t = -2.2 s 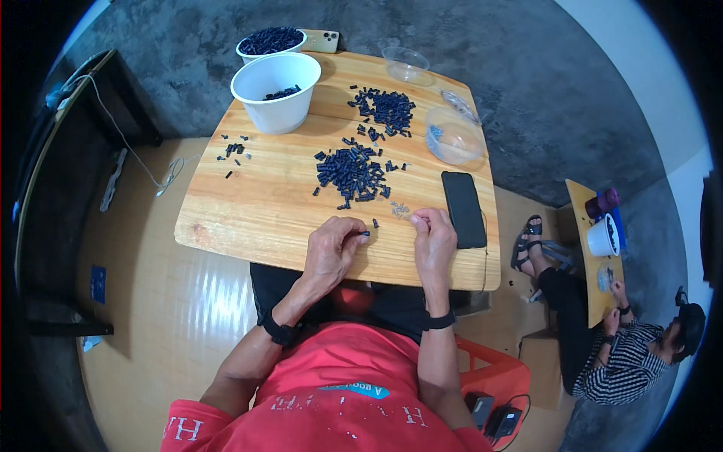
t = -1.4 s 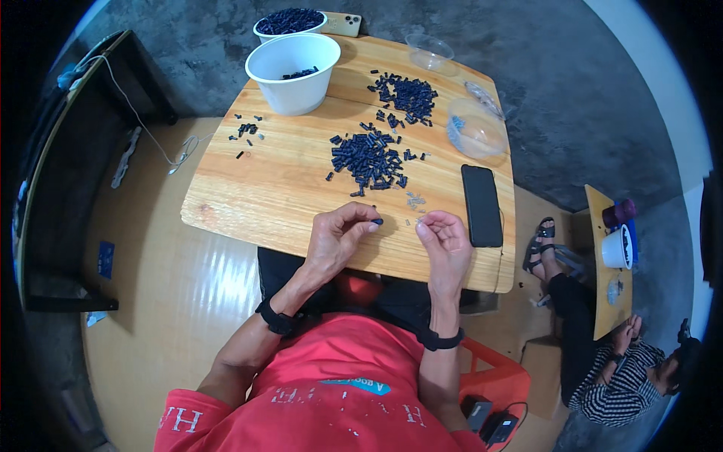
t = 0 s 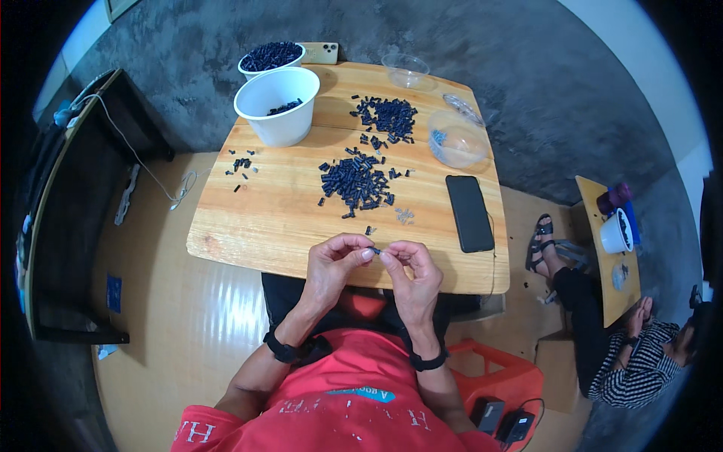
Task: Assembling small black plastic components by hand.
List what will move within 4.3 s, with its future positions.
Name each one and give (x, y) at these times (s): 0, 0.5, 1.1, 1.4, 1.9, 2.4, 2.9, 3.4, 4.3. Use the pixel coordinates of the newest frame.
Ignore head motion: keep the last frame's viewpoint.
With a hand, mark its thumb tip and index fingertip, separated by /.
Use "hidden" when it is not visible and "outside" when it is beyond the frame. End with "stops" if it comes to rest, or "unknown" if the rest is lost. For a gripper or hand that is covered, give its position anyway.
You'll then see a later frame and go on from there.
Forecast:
small black plastic tube: (374, 250) (373, 282) (337, 247) (341, 245) (349, 241) (362, 252) (363, 258) (363, 265) (366, 258)
small black plastic insert: (368, 231) (368, 231) (363, 230) (376, 225) (398, 217) (367, 254) (366, 259) (361, 266) (365, 258)
left hand: (370, 253)/(369, 243) (369, 283)/(373, 278) (337, 252)/(336, 245) unknown
right hand: (386, 254)/(392, 247) (377, 283)/(379, 271) (368, 235)/(370, 227) (391, 228)/(390, 222) (403, 224)/(405, 215) (378, 258)/(377, 253) (377, 262)/(375, 257) (372, 264)/(369, 262) (380, 257)/(374, 257)

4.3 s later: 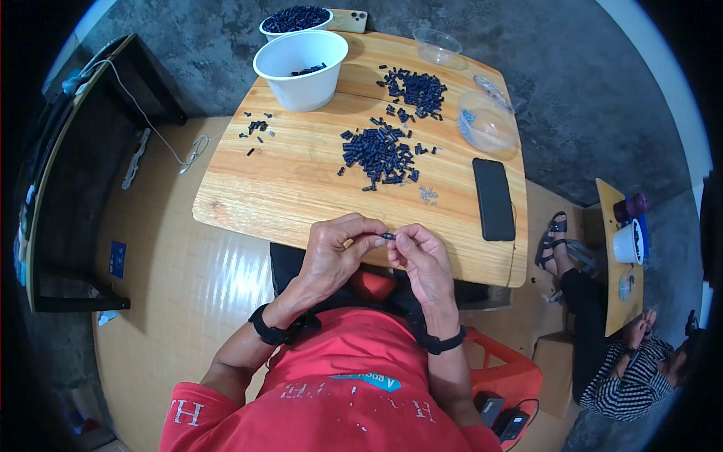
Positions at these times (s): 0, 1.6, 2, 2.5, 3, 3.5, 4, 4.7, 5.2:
small black plastic tube: (385, 235) (468, 260) hidden hidden hidden hidden hidden hidden hidden
left hand: (379, 242)/(383, 232) (354, 214)/(359, 195) (360, 180)/(364, 172) (344, 162)/(355, 143) (354, 181)/(369, 163) (369, 181)/(367, 171) (366, 177)/(367, 169) (395, 214)/(403, 202) (402, 227)/(405, 212)
right hand: (401, 236)/(394, 235) (469, 266)/(478, 243) (512, 285)/(521, 276) (535, 283)/(543, 277) (448, 231)/(449, 219) unknown

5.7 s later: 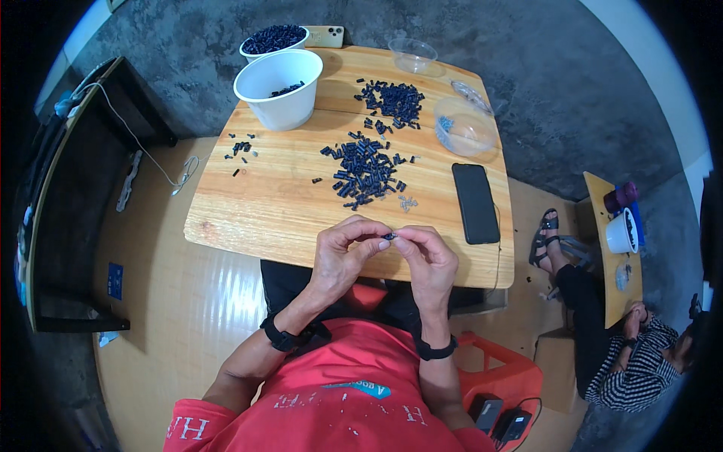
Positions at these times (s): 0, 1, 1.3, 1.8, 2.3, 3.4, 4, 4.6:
small black plastic tube: (387, 236) (354, 231) (344, 229) (339, 226) (342, 225) (374, 243) (381, 245) (382, 249)
left hand: (385, 245)/(388, 232) (354, 243)/(357, 235) (342, 235)/(344, 227) (336, 232)/(338, 224) (339, 231)/(341, 223) (368, 249)/(373, 239) (372, 249)/(377, 239) (371, 251)/(379, 243)
right hand: (400, 239)/(399, 231) (362, 258)/(362, 234) (367, 223)/(366, 209) (366, 217)/(366, 207) (359, 216)/(362, 211) (390, 241)/(381, 238) (400, 241)/(392, 243) (392, 246)/(388, 245)

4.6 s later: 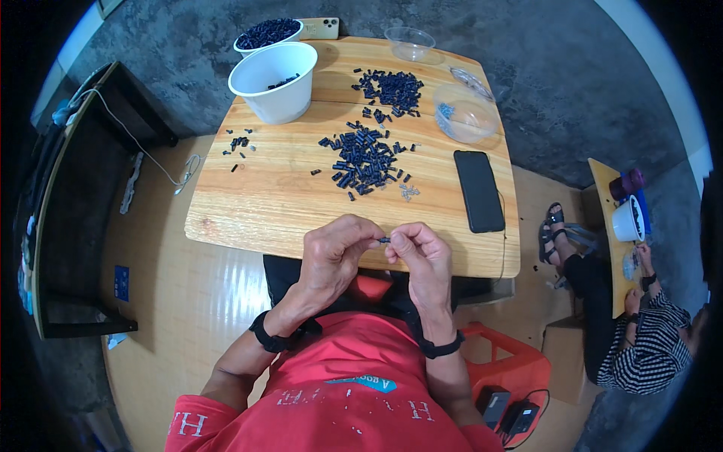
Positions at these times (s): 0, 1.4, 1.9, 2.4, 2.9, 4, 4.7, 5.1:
small black plastic tube: (383, 240) (390, 243) (389, 270) (527, 275) hidden hidden hidden hidden
small black plastic tube: hidden hidden hidden hidden hidden (365, 209) (395, 225) (394, 234)
left hand: (372, 242)/(379, 234) (383, 248)/(388, 236) (382, 273)/(391, 261) (327, 204)/(327, 192) (340, 187)/(343, 179) (363, 214)/(367, 203) (389, 232)/(391, 220) (386, 238)/(392, 231)
right hand: (393, 236)/(390, 235) (401, 239)/(390, 233) (396, 266)/(389, 253) (521, 281)/(532, 267) (520, 277)/(527, 271) (415, 211)/(413, 207) (412, 228)/(410, 222) (407, 234)/(410, 226)

